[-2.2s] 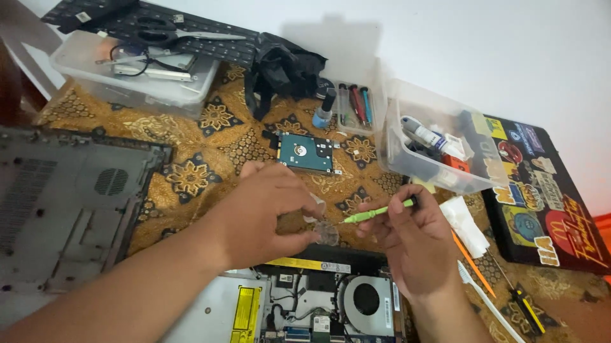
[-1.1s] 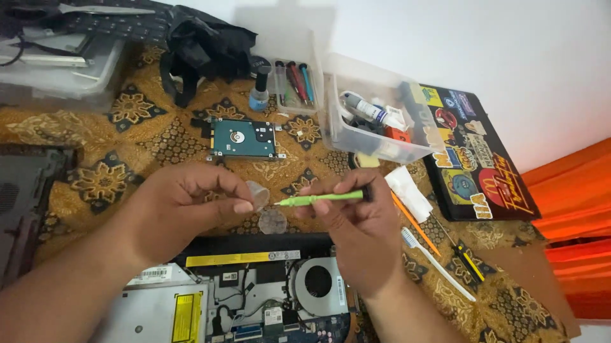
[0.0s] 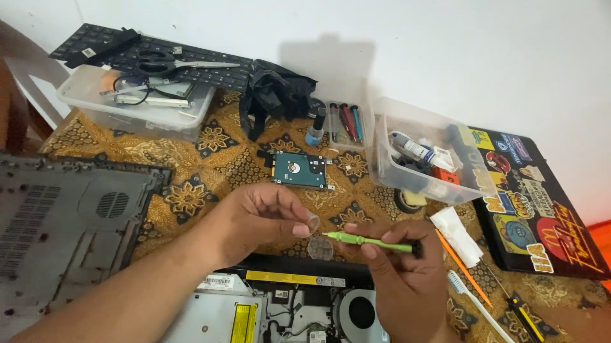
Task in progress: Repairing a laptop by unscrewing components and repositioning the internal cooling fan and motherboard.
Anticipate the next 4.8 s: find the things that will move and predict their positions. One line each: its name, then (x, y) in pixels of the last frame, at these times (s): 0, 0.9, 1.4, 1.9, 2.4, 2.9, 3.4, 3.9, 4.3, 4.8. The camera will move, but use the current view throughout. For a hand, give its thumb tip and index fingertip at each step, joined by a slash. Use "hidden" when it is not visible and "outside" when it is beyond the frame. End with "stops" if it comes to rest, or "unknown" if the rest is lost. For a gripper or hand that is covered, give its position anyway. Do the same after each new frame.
green precision screwdriver: (368, 242) (366, 249) (367, 248) (372, 247) (367, 244) (369, 235) (447, 241) outside outside outside
left hand: (306, 232)/(306, 223) (306, 229)/(305, 221) (309, 234)/(307, 224) (306, 225)/(313, 213) (307, 230)/(315, 217) (313, 234)/(313, 227) (315, 236)/(315, 236) (312, 242)/(296, 254) stops
right hand: (369, 245)/(386, 240) (370, 253)/(385, 247) (374, 253)/(386, 248) (376, 251)/(389, 248) (372, 248)/(386, 245) (373, 235)/(388, 234) (452, 242)/(470, 238) outside outside outside

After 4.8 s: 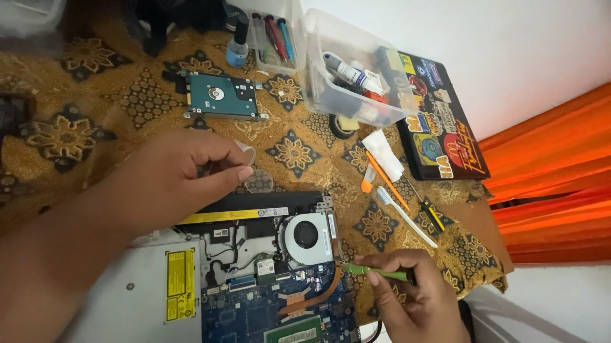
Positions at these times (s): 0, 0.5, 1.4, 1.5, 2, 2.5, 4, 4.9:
green precision screwdriver: (374, 272) (369, 263) (374, 256) (372, 257) (369, 261) (367, 258) (365, 249) (374, 257)
left hand: (248, 172)/(231, 189) (249, 173)/(236, 189) (296, 262)/(303, 235) (308, 264)/(311, 247) (303, 262)/(298, 261) (310, 261)/(303, 266) (323, 256)/(314, 261) (322, 267)/(321, 256)
right hand: (376, 275)/(381, 269) (367, 265)/(375, 258) (367, 259)/(381, 250) (365, 260)/(378, 253) (362, 264)/(375, 253) (364, 262)/(376, 254) (357, 254)/(369, 241) (370, 255)/(383, 248)

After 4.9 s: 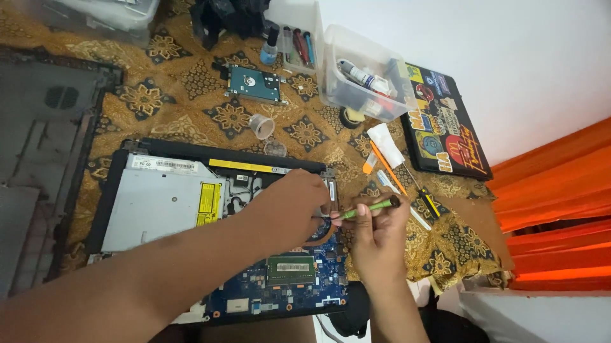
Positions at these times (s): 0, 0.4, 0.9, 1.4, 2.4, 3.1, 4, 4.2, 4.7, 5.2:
green precision screwdriver: (364, 210) (371, 210) (395, 232) (379, 216) (359, 210) (356, 202) (356, 202) (354, 201) (356, 203) (351, 201)
left hand: (322, 221)/(321, 214) (338, 226)/(333, 219) (348, 234)/(353, 230) (319, 228)/(320, 215) (325, 245)/(317, 209) (335, 222)/(331, 209) (342, 214)/(338, 209) (340, 216)/(338, 214) (337, 212)/(338, 211) (334, 212)/(337, 209)
right hand: (360, 207)/(371, 204) (367, 207)/(380, 205) (392, 231)/(417, 228) (372, 218)/(388, 211) (354, 210)/(369, 200) (343, 209)/(354, 201) (349, 208)/(350, 200) (350, 208)/(352, 208) (343, 209)/(346, 206) (353, 208)/(358, 214)

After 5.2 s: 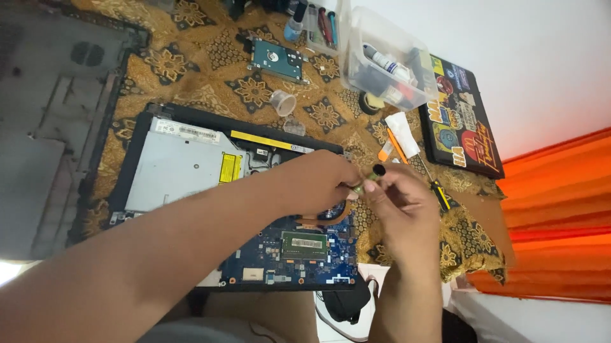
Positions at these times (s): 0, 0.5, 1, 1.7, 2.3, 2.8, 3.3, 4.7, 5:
green precision screwdriver: (368, 181) (377, 185) (371, 185) (362, 174) (377, 179) (354, 172) (344, 170) (364, 174) (363, 173)
left hand: (350, 191)/(351, 189) (360, 189)/(363, 191) (365, 196)/(360, 193) (351, 189)/(343, 193) (233, 242)/(244, 194) (163, 276)/(172, 217) (160, 285)/(168, 221) (167, 300)/(138, 200) (164, 298)/(150, 203)
right hand: (369, 187)/(374, 194) (368, 185)/(371, 187) (362, 183)/(374, 191) (363, 183)/(361, 183) (353, 181)/(351, 186) (309, 174)/(360, 161) (301, 170)/(349, 165) (350, 165)/(354, 170) (350, 163)/(357, 182)

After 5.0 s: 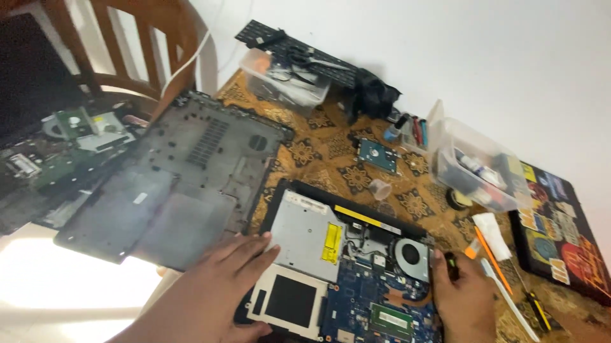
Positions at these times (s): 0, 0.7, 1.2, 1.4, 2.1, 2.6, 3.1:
left hand: (272, 332)/(279, 249) (267, 320)/(275, 251) (277, 264)/(271, 217) (283, 270)/(272, 212) (280, 268)/(269, 224) (282, 269)/(272, 225) (293, 273)/(269, 224)

